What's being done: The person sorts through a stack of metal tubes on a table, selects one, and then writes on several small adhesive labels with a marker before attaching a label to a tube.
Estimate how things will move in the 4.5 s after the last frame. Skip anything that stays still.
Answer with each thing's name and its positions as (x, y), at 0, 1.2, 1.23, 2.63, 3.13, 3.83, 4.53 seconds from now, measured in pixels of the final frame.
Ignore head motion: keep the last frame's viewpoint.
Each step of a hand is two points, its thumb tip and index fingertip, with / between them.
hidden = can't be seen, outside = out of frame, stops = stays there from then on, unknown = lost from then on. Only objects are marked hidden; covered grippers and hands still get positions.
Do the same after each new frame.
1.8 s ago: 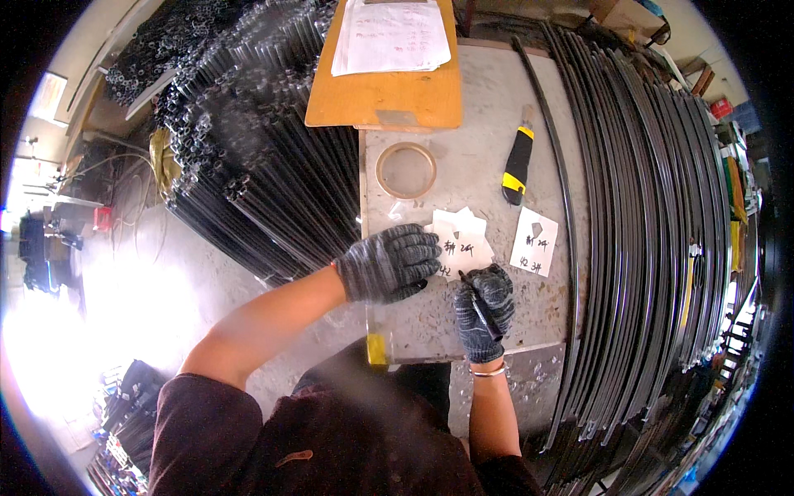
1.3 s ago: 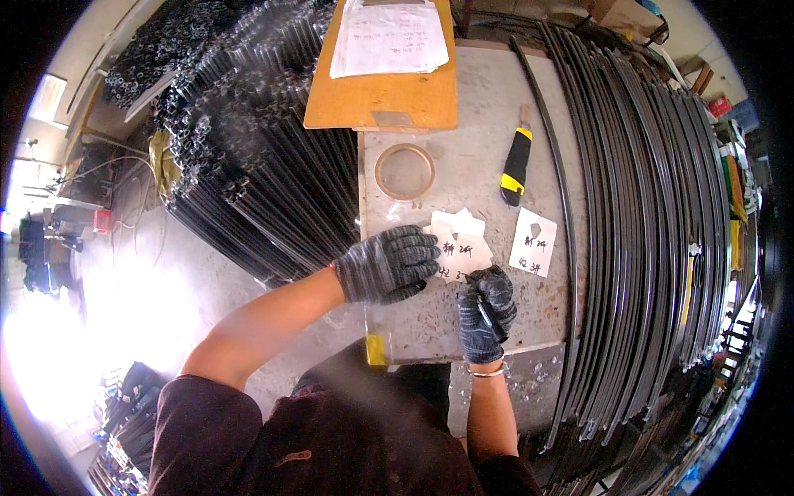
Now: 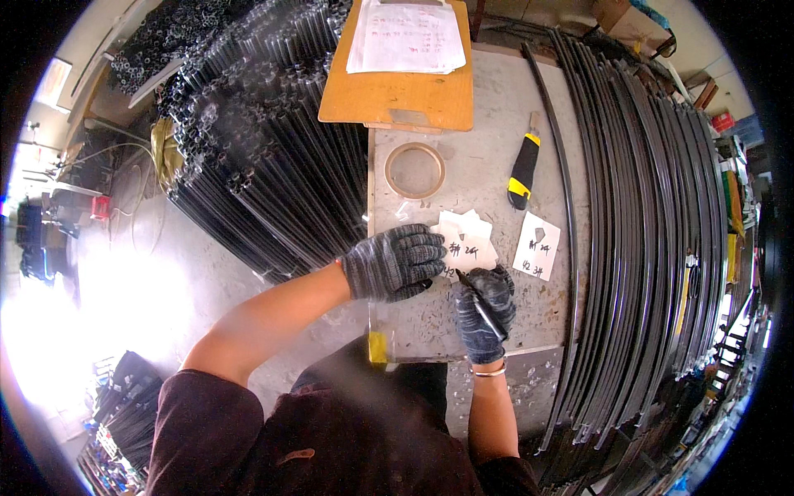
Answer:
black marker pen: (481, 308) (479, 318) (481, 318) (502, 139) stops
long black metal tube: (568, 201) (568, 201) (568, 201) (577, 230) hidden hidden hidden
bunch of black metal tubes: (610, 226) (610, 226) (610, 226) (603, 242) (622, 247) stops
left hand: (423, 282)/(436, 268) (439, 316)/(467, 301) (445, 322)/(473, 304) (591, 284)/(574, 271) (615, 308)/(602, 274) (613, 303)/(596, 267) (577, 326)/(583, 292)
right hand: (466, 284)/(475, 277) (505, 312)/(508, 301) (509, 310)/(510, 298) (617, 287)/(640, 280) (614, 314)/(616, 285) (622, 314)/(640, 280) (642, 299)/(662, 279)

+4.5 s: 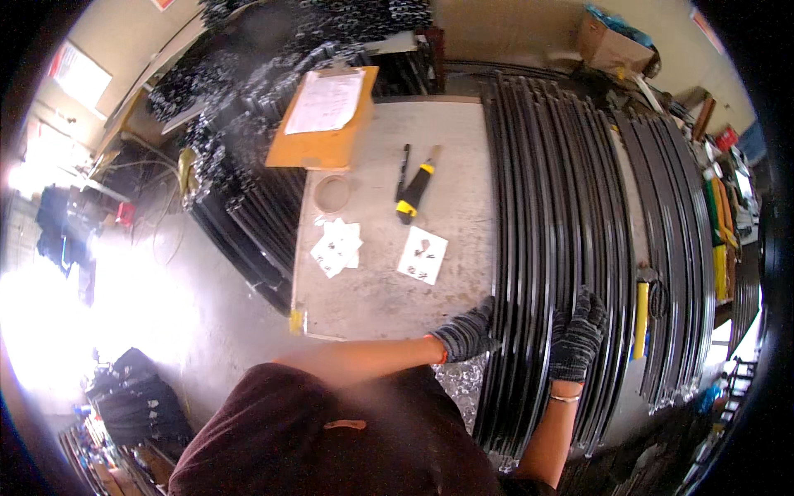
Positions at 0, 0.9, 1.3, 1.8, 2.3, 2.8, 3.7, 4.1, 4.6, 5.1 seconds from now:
black marker pen: (403, 172) (403, 172) (403, 172) (403, 172) (398, 179) (323, 256) (357, 274) stops
white paper label: (333, 252) (336, 251) (324, 247) (383, 242) stops
bunch of black metal tubes: (527, 254) (481, 240) stops
left hand: (496, 341)/(504, 308) (307, 279)/(304, 259) (328, 279)/(335, 259) (331, 287)/(338, 269) (318, 284)/(319, 261) (326, 287)/(322, 276) (331, 288)/(339, 275) stops
right hand: (564, 313)/(586, 291) (370, 249)/(383, 232) (371, 251)/(376, 246) (472, 205)/(469, 189) (422, 177)/(421, 171) (347, 269)/(376, 250) (363, 269)/(364, 264) (357, 270)/(358, 266) (358, 274)/(361, 268) (363, 271)/(362, 268)

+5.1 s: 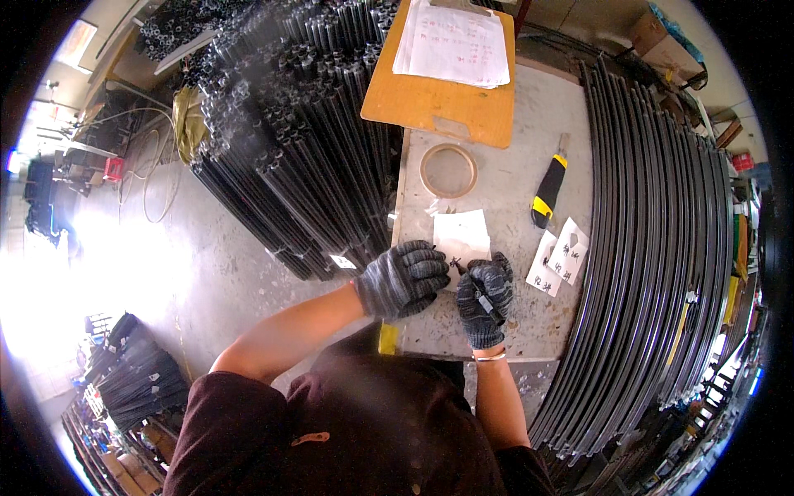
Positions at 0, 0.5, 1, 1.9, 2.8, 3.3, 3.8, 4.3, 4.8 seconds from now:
black marker pen: (479, 294) (488, 299) (491, 294) (500, 316) (473, 321) (473, 319) (485, 321) (487, 322) (493, 319)
right hand: (471, 274)/(473, 271) (473, 277)/(476, 273) (480, 278)/(483, 276) (480, 290)/(488, 284) (457, 299)/(463, 296) (459, 300)/(464, 296) (473, 300)/(479, 292) (481, 295)/(487, 285) (481, 297)/(487, 290)

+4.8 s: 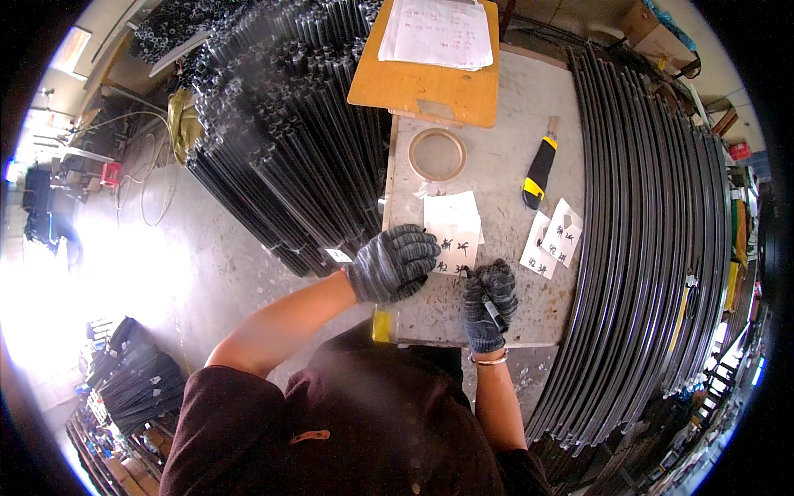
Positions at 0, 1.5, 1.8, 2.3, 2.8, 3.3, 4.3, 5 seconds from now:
black marker pen: (488, 304) (444, 293) (461, 303) (510, 150) (498, 152) (483, 153) stops
strip of clear tape: hidden hidden hidden hidden hidden (412, 194) (332, 100) (233, 164)
left hand: (419, 279)/(431, 264) (425, 306)/(431, 278) (450, 280)/(443, 279) (430, 199)/(411, 177) (399, 184)/(404, 175) (400, 239)/(402, 220) (188, 25)/(230, 2) (123, 180)/(131, 180)
right hand: (475, 282)/(481, 275) (477, 304)/(484, 296) (482, 320)/(480, 312) (521, 174)/(523, 154) (445, 135)/(442, 100) (435, 179)/(422, 181) (400, 148)/(398, 139) (426, 133)/(433, 140)

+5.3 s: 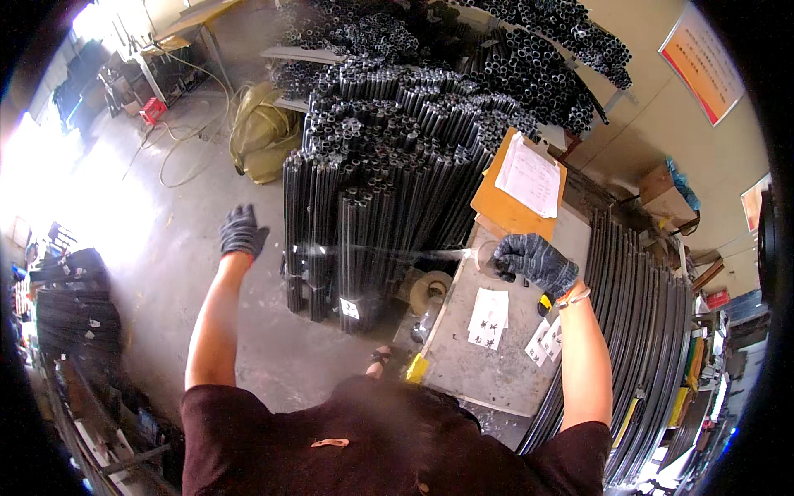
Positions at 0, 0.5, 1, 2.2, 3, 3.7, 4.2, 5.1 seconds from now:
strip of clear tape: (397, 254) (460, 249) (450, 236) (458, 271) (445, 268) (465, 397) (469, 444) hidden
left hand: (260, 226)/(249, 205) (454, 250)/(455, 254) (436, 227)/(434, 230) (450, 269)/(450, 271) (430, 270)/(430, 258) (377, 307)/(397, 296) (434, 346)/(437, 345) (547, 303)/(557, 299)
right hand: (501, 263)/(499, 264) (500, 278)/(498, 274) (541, 260)/(538, 256) (555, 249)/(555, 258) (465, 281)/(468, 272) (594, 352)/(595, 346) outside (549, 416)/(549, 412)

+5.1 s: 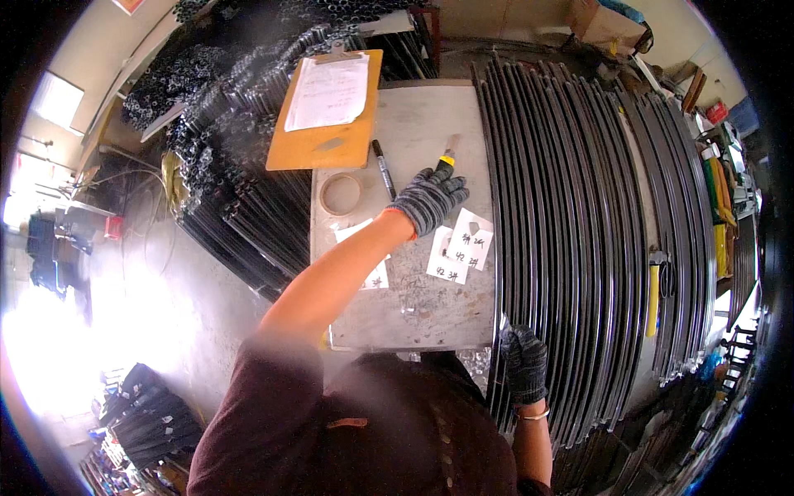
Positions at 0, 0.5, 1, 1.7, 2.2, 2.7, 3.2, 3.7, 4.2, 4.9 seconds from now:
white label with grey patch: (471, 238) (471, 238) (450, 249) (436, 261) (392, 250) (385, 280) (383, 288) (369, 277) (372, 260) (372, 263)
white paper label: (445, 257) (449, 262) (348, 235) stops
left hand: (444, 202)/(459, 191) (475, 234)/(467, 194) (372, 219)/(354, 186) (423, 249)/(422, 234) (366, 273)/(363, 244) (356, 291)/(360, 272) (283, 274)/(284, 264) (369, 285)/(368, 249) (354, 273)/(350, 266) (365, 294)/(367, 277)
right hand: (507, 338)/(507, 333) (493, 300)/(493, 287) (463, 296)/(465, 285) (462, 284)/(464, 278) (389, 272)/(389, 268) (372, 289)/(378, 280) (390, 290)/(384, 284) (361, 275)/(348, 258) (364, 272)/(366, 258) (344, 261)/(343, 252)

